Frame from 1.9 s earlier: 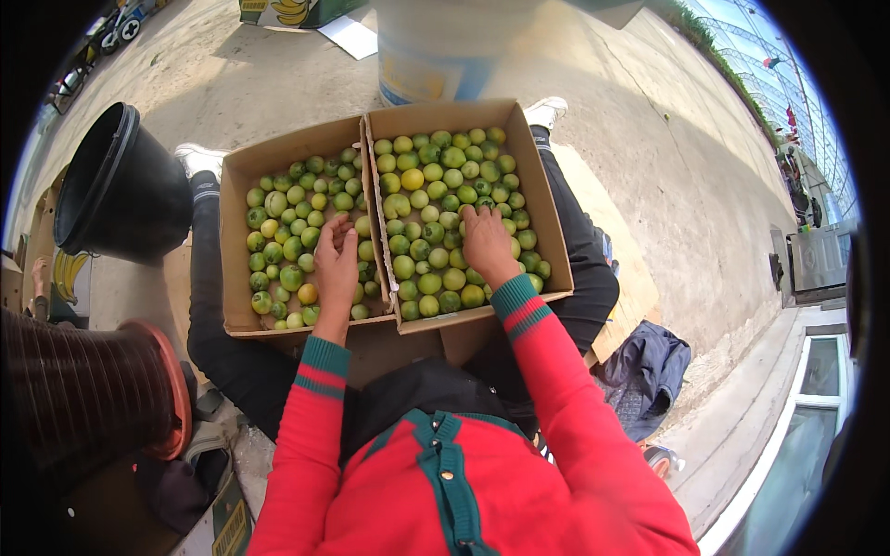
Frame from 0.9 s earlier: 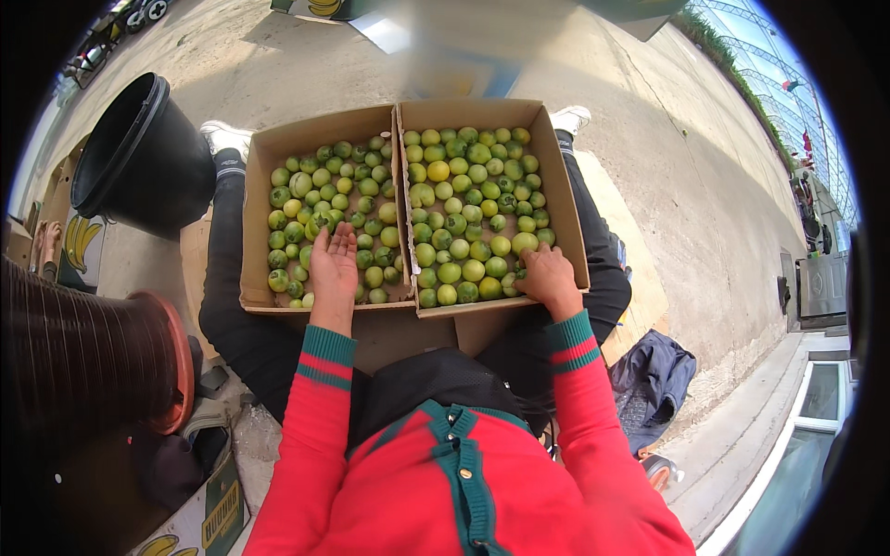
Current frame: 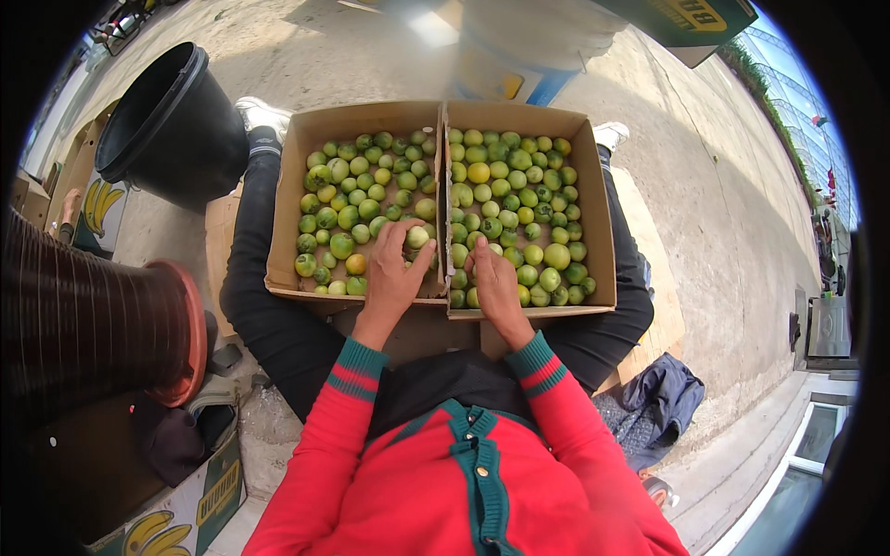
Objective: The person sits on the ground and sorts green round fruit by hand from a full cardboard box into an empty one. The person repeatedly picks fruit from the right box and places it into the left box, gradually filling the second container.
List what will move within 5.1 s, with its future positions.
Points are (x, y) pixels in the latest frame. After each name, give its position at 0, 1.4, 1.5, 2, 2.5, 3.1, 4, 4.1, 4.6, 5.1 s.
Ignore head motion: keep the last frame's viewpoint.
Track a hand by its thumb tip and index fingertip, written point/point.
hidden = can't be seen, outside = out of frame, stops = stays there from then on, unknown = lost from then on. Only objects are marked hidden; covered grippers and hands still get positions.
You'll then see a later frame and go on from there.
large striped yellow-green fruit: (556, 256) (556, 256) (556, 256) (556, 256) (556, 256) (556, 256) (547, 253) (548, 253) (551, 237) (409, 241)
green round fruit: hidden (527, 254) (484, 257) (391, 233) (339, 243) stops
left hand: (425, 248)/(414, 227) (430, 256)/(412, 220) (441, 268)/(427, 222) (412, 242)/(395, 223) (393, 246)/(368, 216) (439, 272)/(440, 233) (391, 265)/(407, 247) (390, 262)/(402, 244) (414, 242)/(405, 213) (425, 240)/(416, 223)
right hand: (479, 238)/(467, 270) (515, 262)/(529, 251) (476, 264)/(490, 250) (532, 261)/(537, 261) (571, 275)/(573, 272) (440, 263)/(444, 251) (552, 252)/(552, 245) (552, 252)/(552, 244) (538, 243)/(554, 223) (495, 254)/(504, 230)

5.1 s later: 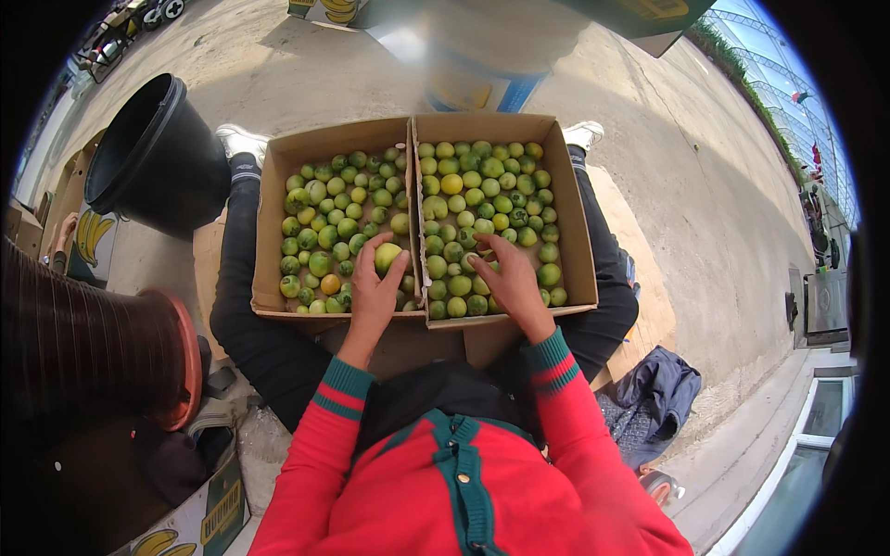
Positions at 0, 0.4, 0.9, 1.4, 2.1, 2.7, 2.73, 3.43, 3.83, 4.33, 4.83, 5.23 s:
large striped yellow-green fruit: (388, 257) (377, 230) (381, 222) stops
green round fruit: hidden (511, 257) (451, 259) (348, 233) (330, 231) (330, 231) (330, 231) hidden hidden hidden hidden hidden
green round fruit: hidden hidden hidden hidden hidden (498, 245) (497, 242) (346, 249) hidden hidden hidden hidden
left hand: (403, 255)/(394, 239) (377, 253)/(361, 236) (431, 279)/(417, 227) (359, 242)/(338, 232) (431, 281)/(434, 242) (363, 241)/(346, 227) (371, 242)/(351, 221) (352, 238)/(355, 238) (363, 240)/(365, 232) (436, 287)/(441, 248) (362, 244)/(349, 232) (431, 278)/(438, 242)
right hand: (473, 264)/(481, 239) (509, 270)/(514, 248) (450, 270)/(458, 250) (501, 286)/(508, 271) (424, 273)/(429, 262) (492, 253)/(507, 242) (491, 249)/(508, 238) (489, 255)/(492, 242) (489, 254)/(487, 242) (433, 279)/(440, 256) (469, 268)/(475, 253) (431, 271)/(438, 247)

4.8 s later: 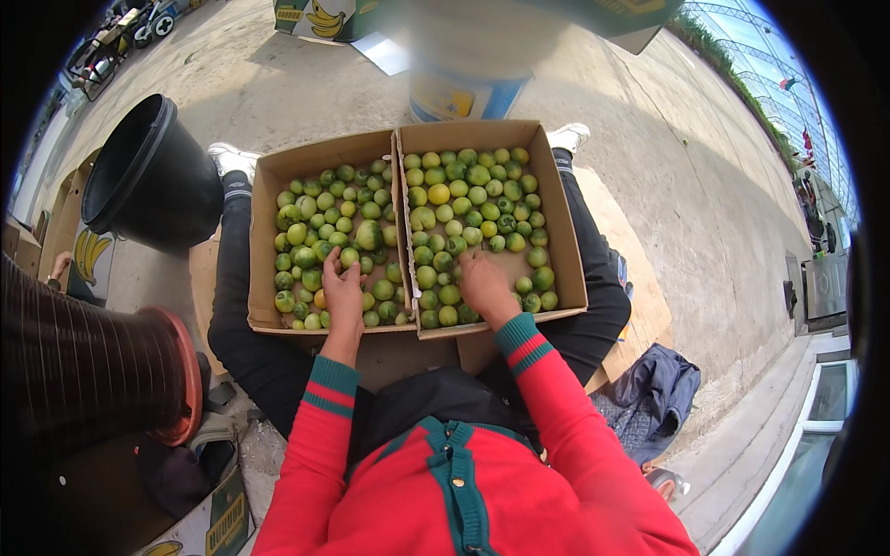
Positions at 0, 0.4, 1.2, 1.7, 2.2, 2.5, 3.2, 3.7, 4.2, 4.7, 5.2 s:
pale green round fruit: hidden hidden hidden (431, 251) (341, 258) (345, 240) hidden hidden hidden hidden hidden
green round fruit: hidden hidden hidden hidden hidden (476, 241) (363, 267) hidden hidden hidden hidden
small pale green fruit: hidden hidden hidden hidden hidden hidden (452, 229) (452, 229) (448, 233) (355, 266) hidden
left hand: (352, 258)/(340, 246) (420, 288)/(424, 252) (369, 267)/(354, 245) (413, 282)/(392, 235) (362, 275)/(331, 250) (384, 271)/(350, 237) (370, 269)/(350, 246) (415, 282)/(417, 248) (377, 268)/(361, 241) (368, 266)/(358, 252) (397, 272)/(376, 235)
right hand: (460, 276)/(465, 261) (420, 281)/(426, 258) (439, 272)/(445, 251) (431, 264)/(438, 236) (469, 272)/(461, 244) (460, 262)/(472, 246) (470, 256)/(467, 249) (410, 275)/(416, 266) (439, 247)/(451, 244) (436, 252)/(434, 237) (417, 247)/(437, 235)

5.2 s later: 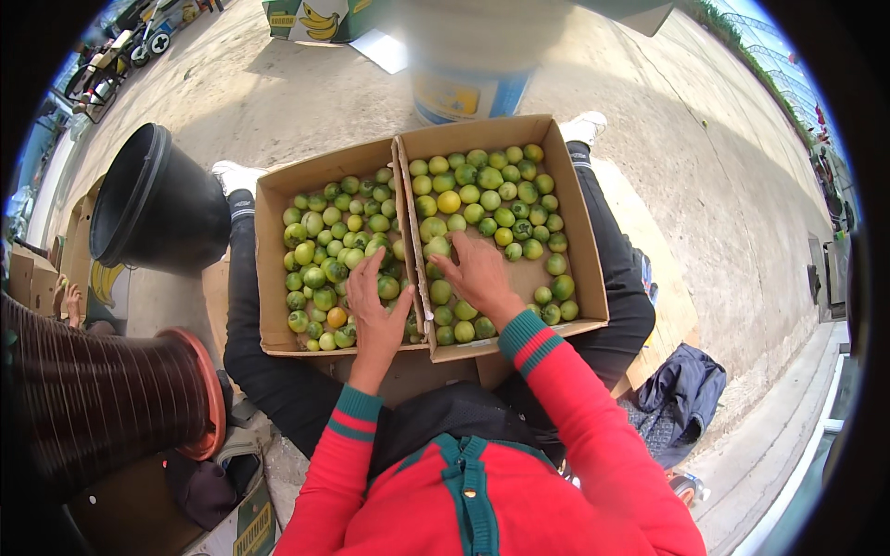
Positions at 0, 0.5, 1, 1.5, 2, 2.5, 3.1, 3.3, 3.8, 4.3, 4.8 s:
green round fruit: (437, 249) (335, 289) hidden hidden hidden hidden hidden hidden hidden hidden hidden
green round fruit: hidden (431, 251) (432, 248) (342, 274) hidden hidden hidden hidden hidden hidden hidden
pale green round fruit: hidden hidden hidden hidden (426, 235) (389, 268) hidden hidden hidden hidden hidden
left hand: (408, 289)/(383, 252) (346, 282)/(329, 272) (404, 291)/(378, 248) (364, 280)/(331, 271) (389, 285)/(360, 248) (395, 283)/(383, 253) (425, 303)/(422, 263) (415, 297)/(407, 269) (337, 278)/(327, 267) (428, 299)/(422, 263) (344, 273)/(328, 269)
right hand: (428, 260)/(449, 246) (435, 274)/(436, 262) (427, 261)/(436, 238) (442, 270)/(430, 249) (426, 254)/(427, 226) (405, 281)/(402, 249) (404, 297)/(408, 230) (403, 289)/(407, 230) (504, 254)/(508, 245) (422, 279)/(427, 252) (463, 261)/(456, 246)

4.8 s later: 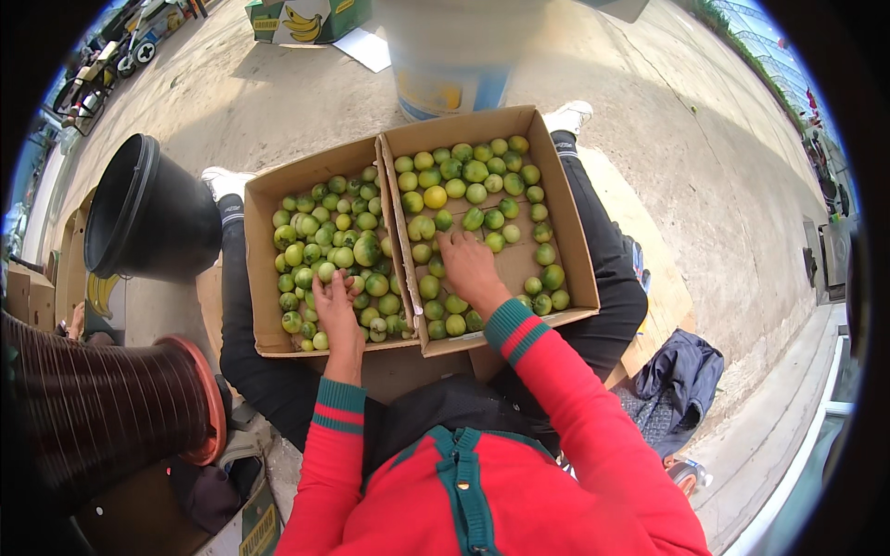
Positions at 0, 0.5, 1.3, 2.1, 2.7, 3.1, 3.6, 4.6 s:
large yellow-green fruit: (421, 228) (420, 226) hidden (311, 283) (275, 266) stops
green round fruit: hidden hidden hidden hidden (395, 235) (326, 276) hidden hidden
left hand: (334, 272)/(318, 268) (374, 277)/(343, 246) (337, 284)/(304, 285) (298, 277)/(313, 271) (372, 275)/(356, 243) (303, 274)/(320, 257) (316, 273)/(311, 258) (312, 272)/(323, 268)
right hand: (452, 254)/(444, 239) (424, 243)/(431, 219) (431, 234)/(421, 216) (453, 226)/(447, 203) (395, 250)/(396, 209) (415, 235)/(412, 210) (420, 217)/(425, 189) (435, 225)/(435, 197)

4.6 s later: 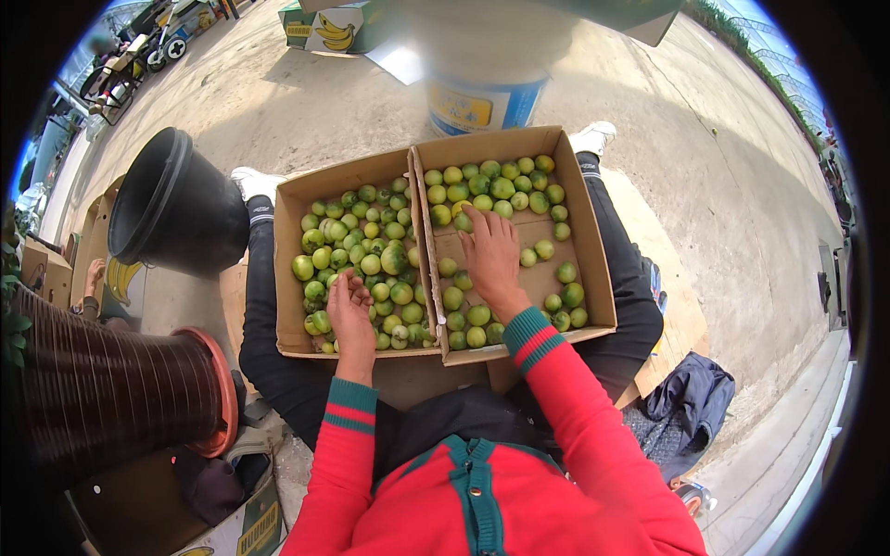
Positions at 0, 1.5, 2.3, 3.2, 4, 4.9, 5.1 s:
dark green round fruit: hidden hidden hidden (510, 260) (487, 236) hidden hidden
left hand: (339, 276)/(350, 273) (365, 274)/(372, 266) (329, 327)/(329, 325) (387, 260)/(406, 257) (400, 285)/(400, 251) (404, 246)/(393, 223) (397, 242)/(388, 221)
right hand: (462, 238)/(464, 211) (449, 250)/(453, 228) (501, 250)/(499, 237) (432, 263)/(430, 234) (484, 250)/(496, 230) (497, 245)/(500, 225) (459, 254)/(452, 230)

